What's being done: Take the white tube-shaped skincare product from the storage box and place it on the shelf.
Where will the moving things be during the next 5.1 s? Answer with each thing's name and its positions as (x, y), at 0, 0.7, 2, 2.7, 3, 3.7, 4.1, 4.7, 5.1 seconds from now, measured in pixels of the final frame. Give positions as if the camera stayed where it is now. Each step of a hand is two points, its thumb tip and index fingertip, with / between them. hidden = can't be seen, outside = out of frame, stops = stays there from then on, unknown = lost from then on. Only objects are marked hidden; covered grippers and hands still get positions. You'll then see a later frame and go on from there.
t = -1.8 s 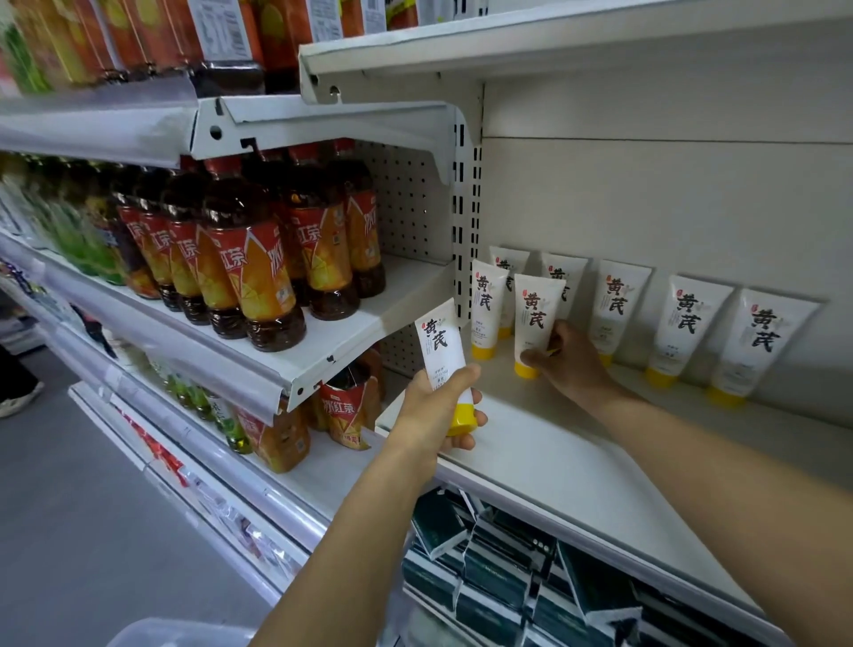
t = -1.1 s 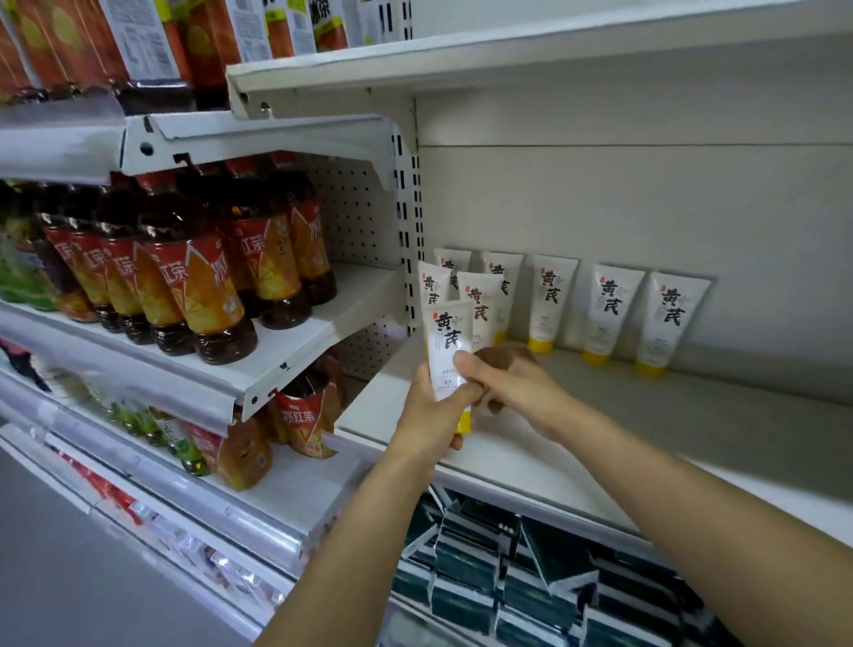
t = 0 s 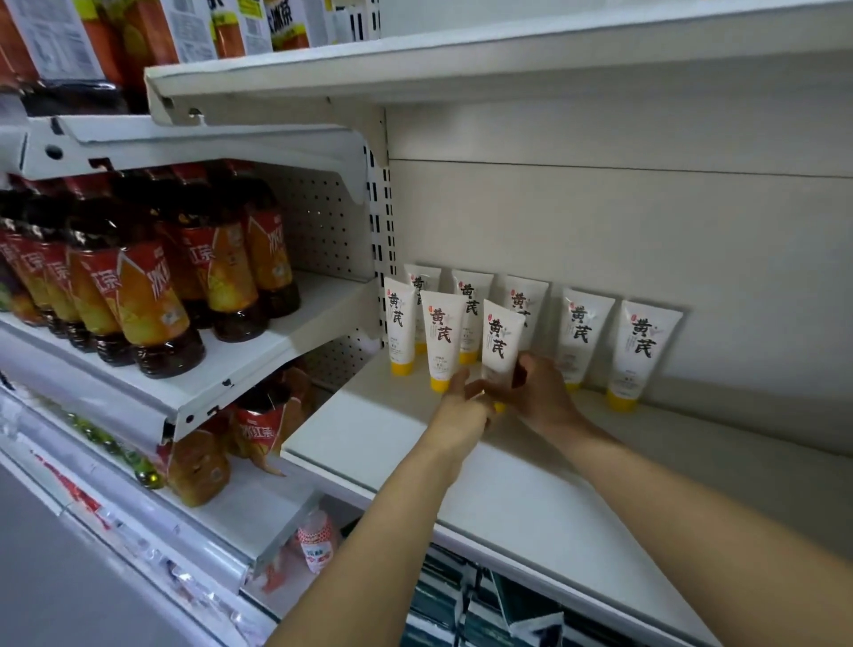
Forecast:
left hand: (490, 411)/(469, 368) (452, 398)/(449, 381) (98, 629)/(123, 609) outside outside outside outside outside outside
right hand: (474, 388)/(495, 375) (500, 402)/(510, 384) (204, 582)/(188, 577) outside outside outside outside outside outside

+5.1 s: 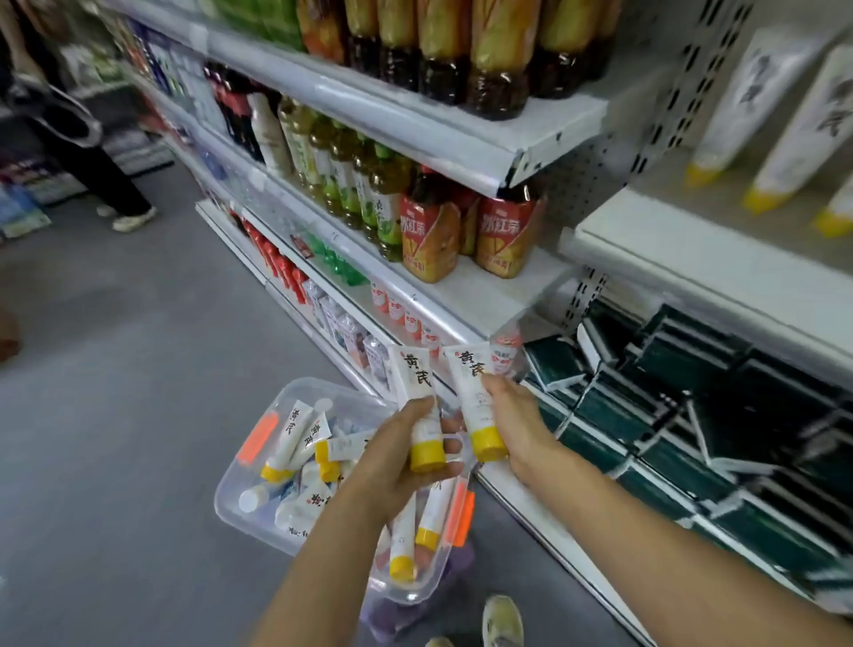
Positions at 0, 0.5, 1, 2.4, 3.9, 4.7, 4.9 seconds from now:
white tube with yellow cap: (475, 399) (603, 360) outside outside outside stops
white tube with yellow cap: (418, 406) (552, 379) (782, 338) outside outside outside outside
left hand: (437, 401)/(451, 409) (570, 369)/(591, 394) (820, 319)/(801, 342) outside outside outside outside
right hand: (480, 378)/(464, 390) (603, 340)/(589, 349) outside outside outside outside outside

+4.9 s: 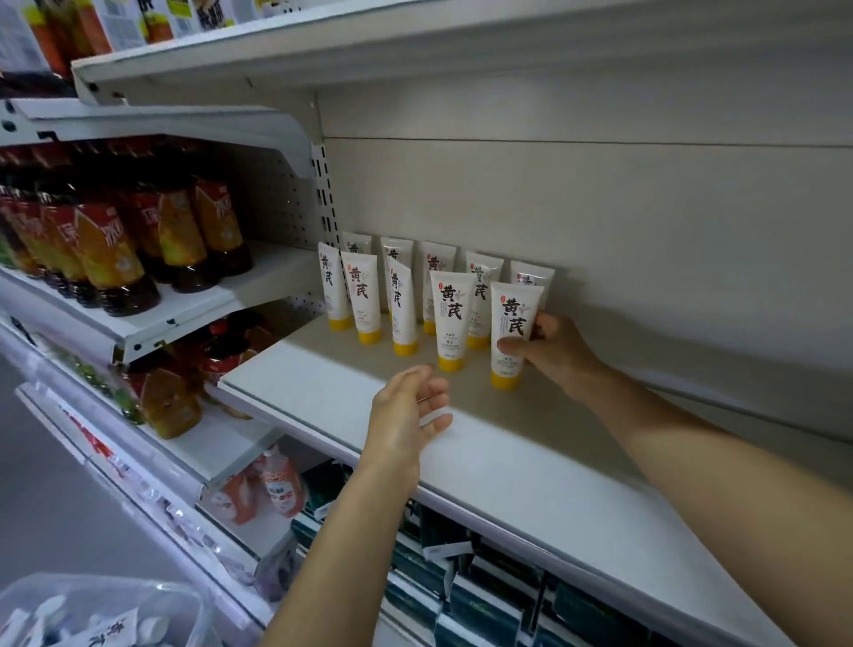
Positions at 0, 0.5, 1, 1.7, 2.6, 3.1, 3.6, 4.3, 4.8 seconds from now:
white tube with yellow cap: (96, 634) (96, 634) (96, 634) (96, 634) (96, 634) outside outside (41, 633) (18, 603)
left hand: (426, 370)/(437, 368) (441, 371)/(452, 370) (352, 405)/(366, 403) (42, 576)/(61, 565) outside outside outside outside outside
right hand: (501, 348)/(504, 323) (525, 378)/(541, 380) (391, 397)/(394, 406) (145, 532)/(144, 547) (42, 638)/(38, 646) outside/(55, 626) outside/(48, 636) (24, 603)/(55, 593) (7, 578)/(35, 589)

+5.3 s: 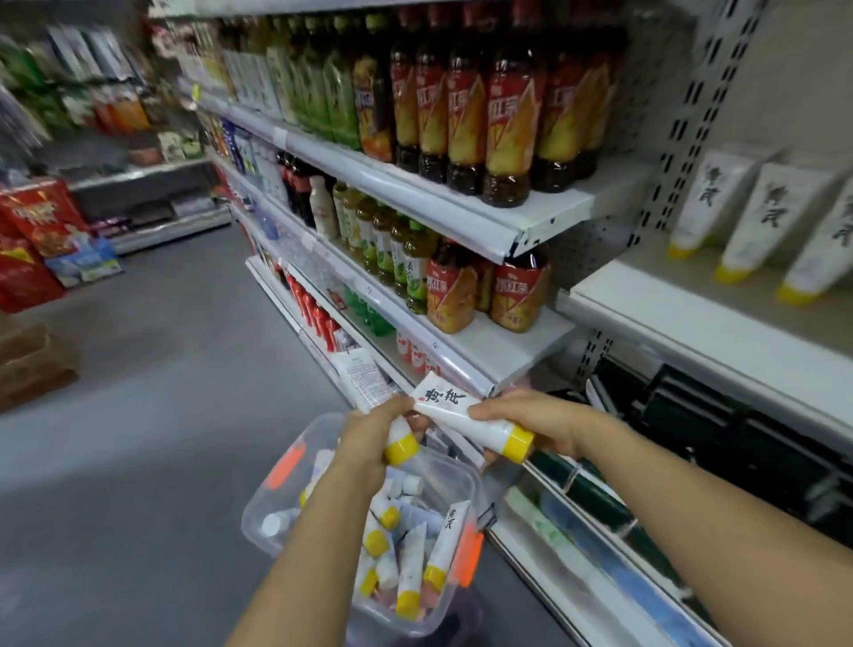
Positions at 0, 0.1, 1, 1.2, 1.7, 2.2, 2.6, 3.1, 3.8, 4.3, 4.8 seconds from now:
white tube with yellow cap: (471, 418) (498, 408) (683, 276) (697, 247) (681, 221) (671, 216) stops
white tube with yellow cap: (376, 403) (397, 389) (588, 300) (593, 285) (596, 270) (600, 268) (612, 271) (644, 270) (756, 253) (742, 243) (734, 241)
left hand: (414, 407)/(413, 406) (438, 391)/(439, 392) (593, 251)/(623, 306) (587, 237)/(629, 292) (589, 226)/(627, 276) (593, 224)/(628, 273) (592, 228)/(641, 272) (656, 257)/(638, 263) (653, 259)/(656, 255) (717, 247)/(697, 252) (710, 245)/(706, 247)
right hand: (469, 417)/(468, 427) (496, 407)/(492, 418) (681, 269)/(655, 290) (679, 245)/(666, 261) (654, 236)/(678, 217) (644, 234)/(671, 217) (661, 256)/(693, 240) (653, 286)/(658, 300) (724, 266)/(745, 246) (702, 280)/(726, 265) (696, 280)/(722, 262)

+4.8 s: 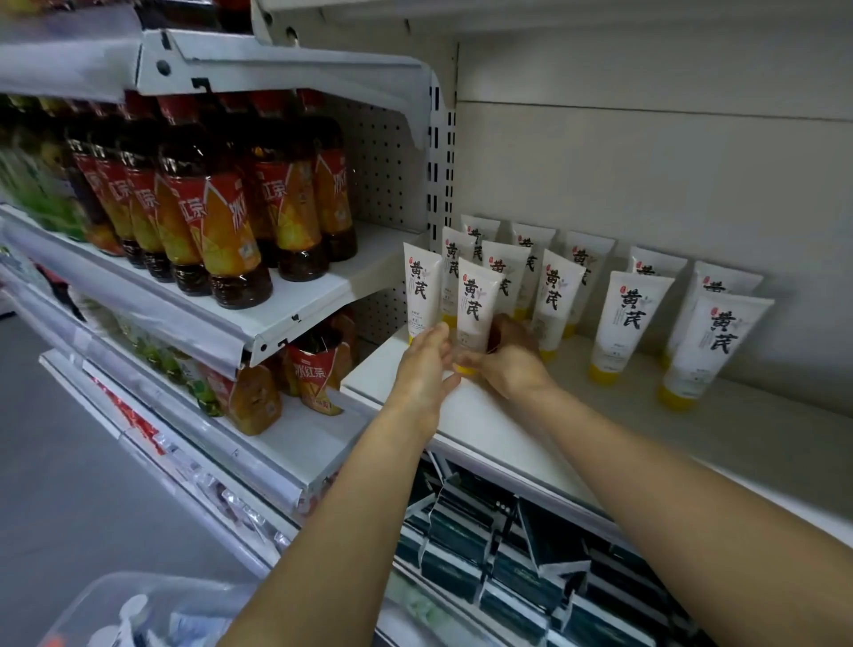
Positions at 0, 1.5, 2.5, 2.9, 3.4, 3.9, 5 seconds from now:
white tube with yellow cap: hidden hidden outside outside outside (132, 619) (426, 439)
white tube with yellow cap: hidden hidden outside outside outside (150, 590) (350, 432)
left hand: (447, 327)/(449, 325) outside outside outside outside (177, 620)/(191, 583) (387, 458)/(381, 438)
right hand: (453, 356)/(476, 333) (240, 625)/(225, 619) outside outside outside outside/(176, 602) (408, 470)/(426, 429)

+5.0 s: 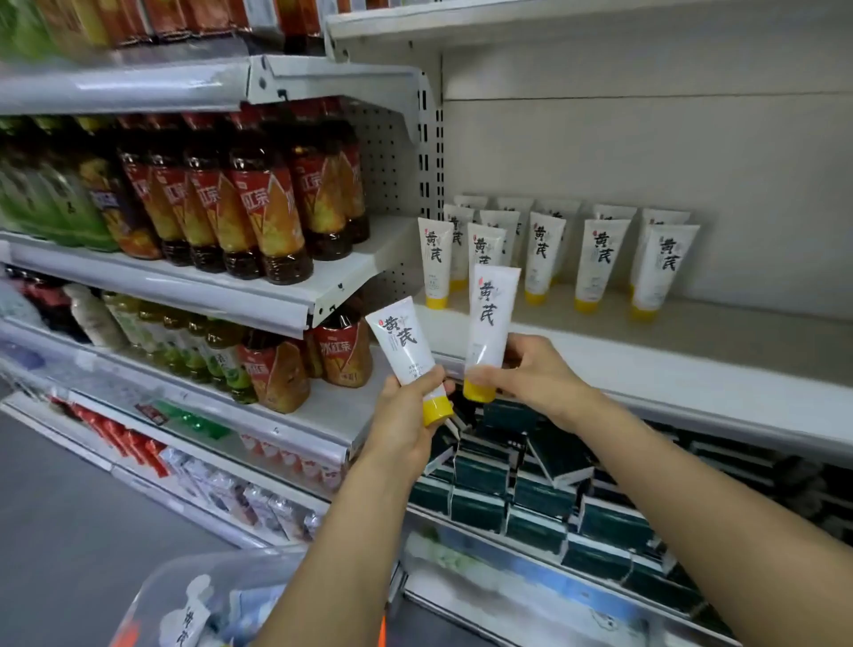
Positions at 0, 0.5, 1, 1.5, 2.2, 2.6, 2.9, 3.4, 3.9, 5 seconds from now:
white tube with yellow cap: (489, 331) (553, 287) (537, 277) (538, 276) (554, 264) stops
white tube with yellow cap: (411, 360) (432, 333) (457, 311) (471, 312) (498, 327) (533, 325) (576, 302) (595, 292) (592, 286) (606, 290)
left hand: (445, 372)/(434, 364) (464, 345)/(449, 337) (485, 321)/(468, 314) (499, 319)/(486, 316) (491, 319)/(507, 333) (517, 320)/(529, 314) (549, 310)/(555, 311) (548, 310)/(556, 315) (552, 312)/(560, 315) (447, 449)/(454, 445)
right hand: (466, 373)/(472, 346) (526, 318)/(543, 302) (518, 310)/(533, 290) (525, 318)/(544, 293) (552, 319)/(556, 327) (519, 361)/(516, 350) (560, 343)/(558, 334) (584, 324)/(590, 300) (582, 322)/(590, 298) (488, 430)/(485, 427)

